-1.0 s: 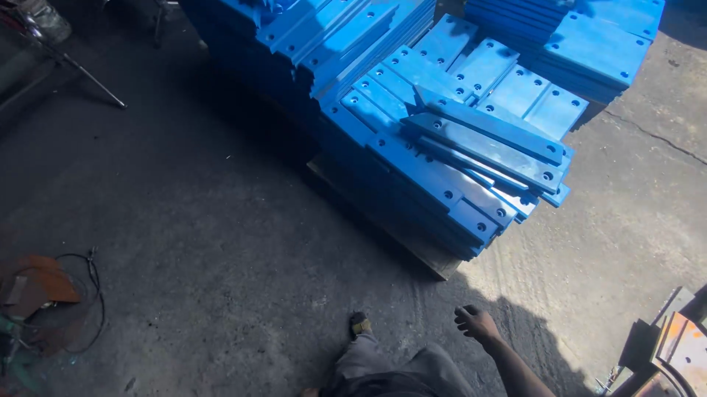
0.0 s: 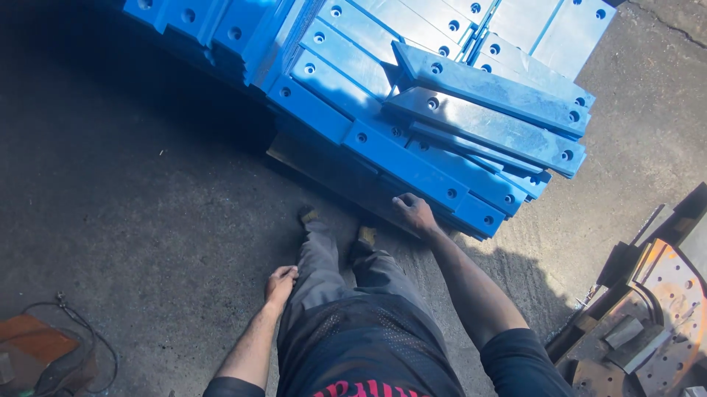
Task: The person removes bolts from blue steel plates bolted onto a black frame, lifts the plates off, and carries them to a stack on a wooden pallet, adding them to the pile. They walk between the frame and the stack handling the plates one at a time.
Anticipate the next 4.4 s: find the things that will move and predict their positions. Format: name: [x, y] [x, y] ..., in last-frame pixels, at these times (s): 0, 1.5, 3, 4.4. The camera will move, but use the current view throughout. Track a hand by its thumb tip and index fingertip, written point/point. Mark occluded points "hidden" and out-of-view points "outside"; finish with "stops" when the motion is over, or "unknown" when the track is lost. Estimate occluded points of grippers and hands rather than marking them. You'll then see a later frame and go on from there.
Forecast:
blue mitred strip with two holes: hidden hidden [489, 135] [481, 160]
dirty blue mitred strip: [489, 129] [489, 129] [493, 132] [454, 164]
blue pointed strip: [475, 148] [475, 148] [437, 169] [456, 144]
left hand: [295, 267]/[296, 266] [373, 129]/[371, 117] [387, 164]/[395, 132] [440, 173]/[441, 139]
right hand: [395, 201]/[398, 204] [339, 230]/[342, 236] [469, 135]/[493, 103] [474, 160]/[457, 168]

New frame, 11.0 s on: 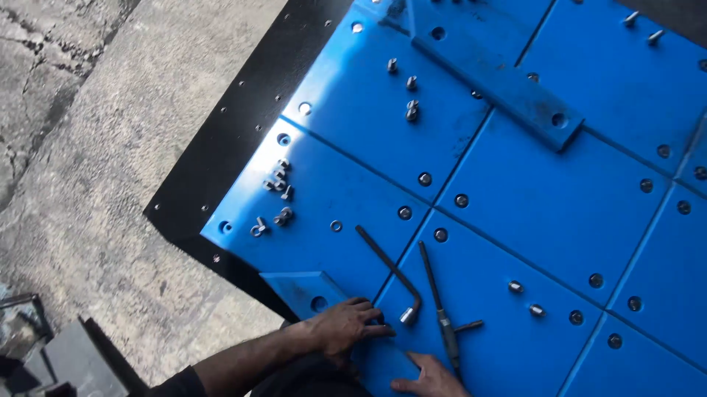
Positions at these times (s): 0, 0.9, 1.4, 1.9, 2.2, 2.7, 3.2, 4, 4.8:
blue mitred strip with two holes: [353, 329] [262, 296] [257, 287] [255, 286] [256, 285] [257, 286] [252, 285] [259, 294] [257, 295]
left hand: [349, 372]/[393, 328] [249, 308]/[262, 281] [249, 300]/[255, 277] [249, 295]/[254, 276] [249, 298]/[255, 276] [254, 296]/[258, 278] [248, 302]/[252, 278] [240, 305]/[257, 280] [244, 305]/[261, 274]
right hand: [386, 389]/[389, 366] [290, 346]/[295, 312] [289, 329]/[292, 306] [289, 331]/[292, 306] [289, 330]/[292, 306] [291, 331]/[292, 308] [287, 330]/[290, 308] [326, 355]/[348, 335] [286, 306]/[297, 297]

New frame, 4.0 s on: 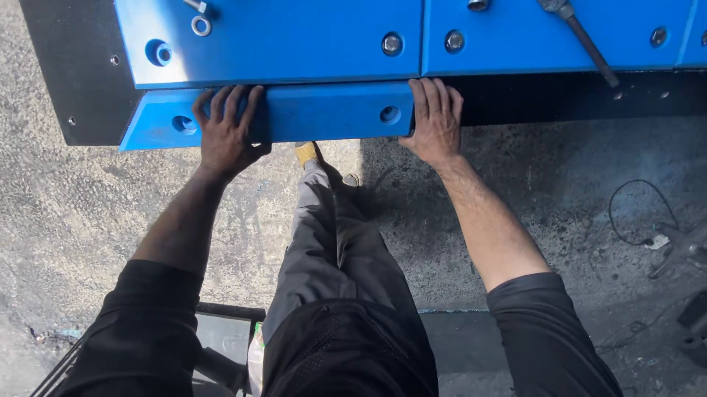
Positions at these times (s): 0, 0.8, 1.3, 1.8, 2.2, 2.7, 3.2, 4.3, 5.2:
blue mitred strip with two holes: [276, 114] [275, 112] [278, 113] [259, 306] [389, 183] [395, 153] [281, 116] stops
steel bolt with washer: outside outside outside [396, 124] [392, 116] stops
right hand: [398, 137]/[415, 80] [318, 83]/[324, 56] outside [386, 124]/[400, 119] [384, 121]/[398, 113] [388, 110]/[393, 124] [391, 111]/[402, 125] [386, 110]/[404, 119] [393, 107]/[405, 120]

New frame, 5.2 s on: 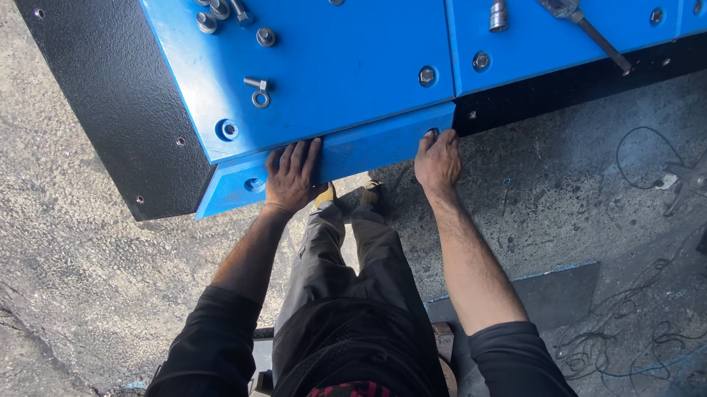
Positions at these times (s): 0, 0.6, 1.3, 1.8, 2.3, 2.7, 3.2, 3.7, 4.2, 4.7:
blue mitred strip with two holes: [331, 158] [331, 159] [334, 158] [338, 163] [319, 163] [313, 164] [321, 166] [324, 167] [320, 171] [317, 170]
steel hex bolt: [257, 83] [257, 83] [257, 83] [257, 83] [277, 92] [275, 106] [273, 199] [254, 199] [242, 195] [243, 194]
steel washer: [261, 99] [261, 99] [261, 99] [261, 99] [261, 99] [265, 110] [255, 189] [250, 190] [239, 196] [239, 196]
left hand: [326, 188]/[316, 142] [326, 190]/[316, 144] [326, 189]/[316, 144] [239, 209]/[216, 170] [229, 216]/[199, 176] [222, 216]/[196, 177] [223, 217]/[201, 181] stops
right hand: [432, 133]/[441, 140] [430, 135]/[442, 139] [429, 134]/[442, 139] [285, 112]/[290, 97] [263, 100]/[267, 80] [252, 110]/[270, 104] [257, 194]/[262, 193] [251, 211]/[266, 199] [233, 201]/[249, 195] [235, 200]/[247, 196]

